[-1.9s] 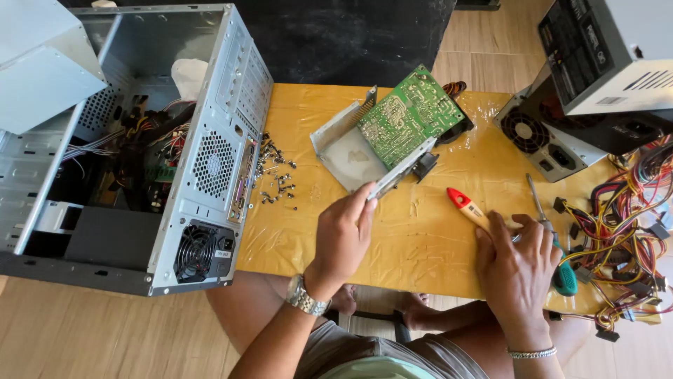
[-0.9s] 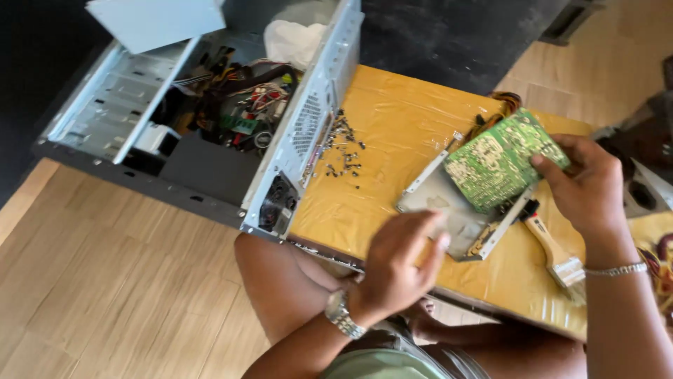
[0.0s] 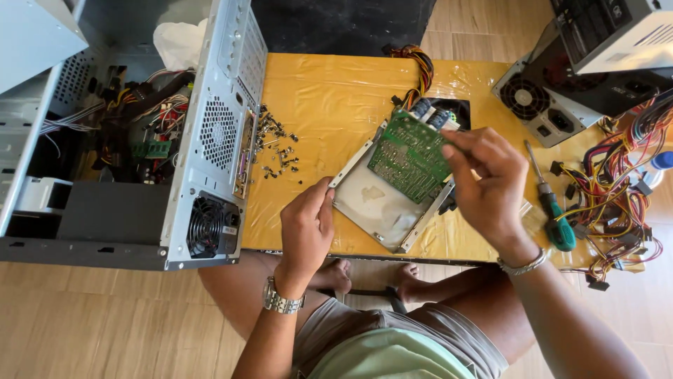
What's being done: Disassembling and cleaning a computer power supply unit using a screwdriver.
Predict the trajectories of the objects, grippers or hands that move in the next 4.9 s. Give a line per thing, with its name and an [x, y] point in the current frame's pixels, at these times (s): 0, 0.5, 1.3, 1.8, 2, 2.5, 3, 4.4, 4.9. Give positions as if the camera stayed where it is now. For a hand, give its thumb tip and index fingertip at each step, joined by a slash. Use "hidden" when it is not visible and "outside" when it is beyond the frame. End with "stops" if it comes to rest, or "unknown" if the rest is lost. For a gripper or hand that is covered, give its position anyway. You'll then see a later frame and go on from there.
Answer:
green and brown power supply circuit board with cable bundle: [412, 158] [384, 182] [367, 211] [368, 214] [368, 207] [371, 198] [376, 194] [369, 209] [375, 199]
grey metal power supply tray: [384, 200] [404, 191] [399, 205] [402, 207] [400, 205] [392, 204] [395, 201] [382, 219] [387, 213]
small black cooling fan: [450, 116] [450, 116] [450, 116] [450, 116] [450, 116] [485, 143] [474, 160] stops
left hand: [331, 191]/[333, 177] [358, 210]/[363, 192] [364, 234]/[355, 210] [357, 237]/[352, 206] [364, 225]/[360, 208] [367, 219]/[365, 201] [374, 214]/[371, 192] [349, 226]/[339, 201] [348, 204]/[332, 181]
right hand: [444, 144]/[446, 135] [395, 229]/[392, 213] [470, 219]/[463, 211] [487, 221]/[468, 217] [480, 167]/[459, 146] [473, 175]/[478, 120] [483, 207]/[476, 186] [446, 254]/[449, 225] [463, 234]/[453, 220]

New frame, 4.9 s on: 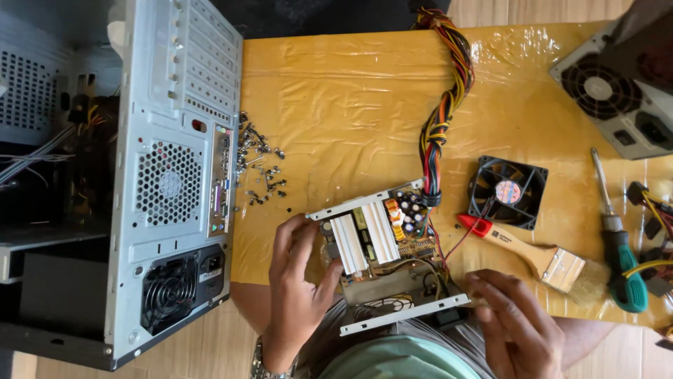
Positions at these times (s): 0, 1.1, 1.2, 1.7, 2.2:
left hand: [338, 256]/[320, 224] [328, 264]/[311, 215] [310, 273]/[307, 227] [310, 292]/[306, 267] [346, 288]/[335, 271]
right hand: [484, 309]/[473, 282] [455, 225]/[457, 221] [453, 229]/[447, 221] [476, 228]/[473, 218] [569, 231]/[567, 236]

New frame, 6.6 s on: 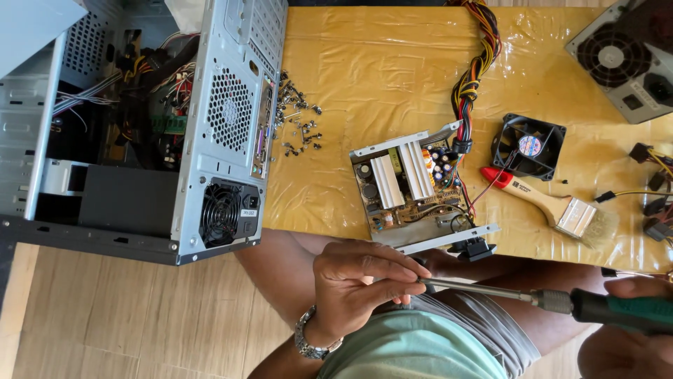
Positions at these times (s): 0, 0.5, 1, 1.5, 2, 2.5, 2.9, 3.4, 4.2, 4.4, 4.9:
green and brown power supply circuit board with cable bundle: [408, 182] [408, 182] [408, 182] [404, 171] stops
grey metal power supply tray: [421, 195] [421, 195] [421, 195] [412, 183] stops
green-handled screwdriver: [578, 305] [561, 281] [592, 199] [511, 132] [490, 129] [463, 105] [470, 100] [469, 113] [465, 119] [473, 121] [486, 121]
small screw: [420, 280] [422, 270] [466, 184] hidden hidden hidden hidden hidden hidden hidden hidden
left hand: [420, 289]/[414, 279] [426, 281]/[418, 269] [396, 223]/[368, 154] [380, 196]/[361, 144] [378, 192]/[359, 142] [375, 189]/[360, 147] [375, 191]/[358, 148] [378, 193]/[360, 149] stops
right hand: [652, 317]/[613, 330] [654, 296]/[617, 268] outside/[638, 220] [526, 150]/[552, 111] [499, 140]/[521, 110] [472, 123]/[511, 56] [496, 130]/[523, 40] [482, 131]/[528, 61] [449, 128]/[497, 130] [499, 115]/[472, 114] [542, 107]/[495, 109]

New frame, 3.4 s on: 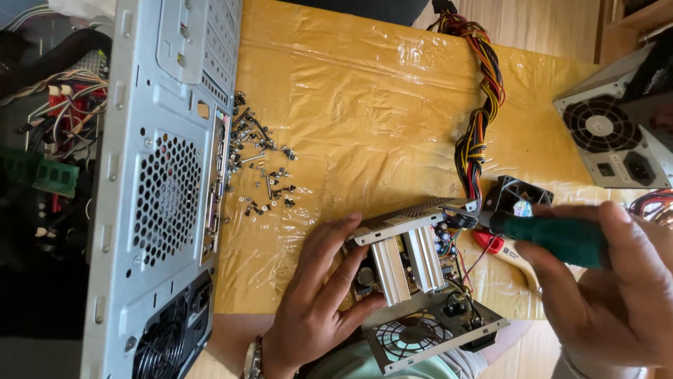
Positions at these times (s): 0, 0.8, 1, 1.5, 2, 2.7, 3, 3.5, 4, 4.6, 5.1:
green-handled screwdriver: [515, 225] [505, 226] [508, 224] [511, 214] [510, 217] [513, 220] [514, 218] [519, 212] [514, 208] stops
right hand: [520, 242]/[625, 204] [486, 237]/[544, 249] [542, 225]/[509, 217] [579, 214]/[528, 206] [491, 234]/[573, 240] [507, 247]/[528, 202] [511, 253]/[516, 197] [517, 226]/[560, 199] [521, 225]/[562, 208] [546, 208]/[537, 206] [545, 209]/[562, 222]

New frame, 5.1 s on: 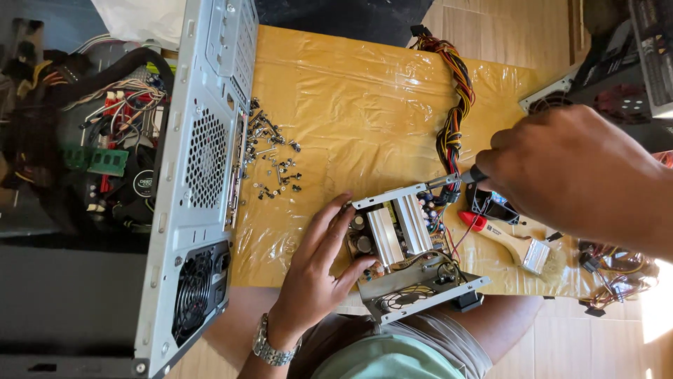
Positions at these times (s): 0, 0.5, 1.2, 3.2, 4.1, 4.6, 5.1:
grey metal power supply tray: [414, 253] [429, 260] [432, 252] stops
green-handled screwdriver: [480, 174] [611, 220] [609, 281] [535, 354] [552, 345] [582, 331] [558, 319]
small screw: hidden hidden hidden [457, 342] [302, 316] hidden hidden
left hand: [373, 258]/[354, 208] [385, 265]/[368, 218] [387, 281]/[366, 245] [449, 355]/[449, 335] [309, 304]/[309, 312] unknown
right hand: [502, 175]/[517, 185] [610, 235]/[613, 204] [606, 294]/[619, 283] [539, 364]/[553, 342] [589, 367]/[559, 316] [616, 334]/[585, 288] [596, 307]/[574, 281]

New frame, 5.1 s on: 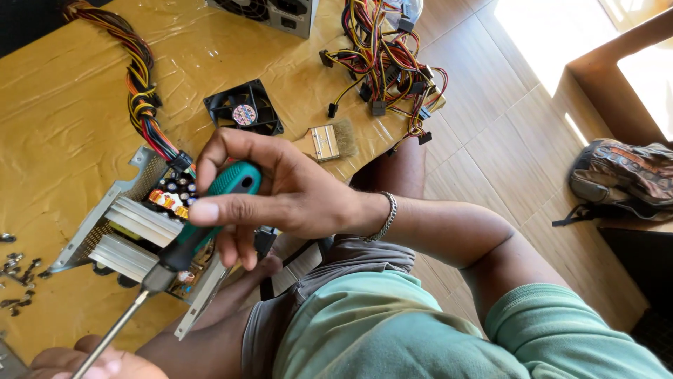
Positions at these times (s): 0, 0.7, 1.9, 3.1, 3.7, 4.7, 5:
green and brown power supply circuit board with cable bundle: [153, 230] [153, 230] [138, 228] [120, 234] [111, 234] [105, 239] [105, 239]
grey metal power supply tray: [149, 240] [149, 240] [141, 239] [129, 243] [122, 243] [92, 246] [92, 246]
green-handled screwdriver: [177, 256] [231, 220] [275, 174] [263, 186] [295, 184] [276, 174] [227, 191]
small screw: hidden [96, 373] [209, 203] [205, 204] [232, 202] [221, 205] hidden
left hand: [74, 364]/[85, 364] [121, 374]/[87, 361] [182, 294]/[79, 261] [131, 281]/[71, 254] [129, 278]/[58, 258] [117, 321]/[48, 288] [153, 250]/[104, 224]
right hand: [199, 217]/[207, 193] [255, 198]/[267, 151] [275, 178]/[275, 157] [276, 144]/[271, 172] [315, 136]/[299, 166] [308, 190]/[281, 131] [267, 201]/[211, 168]

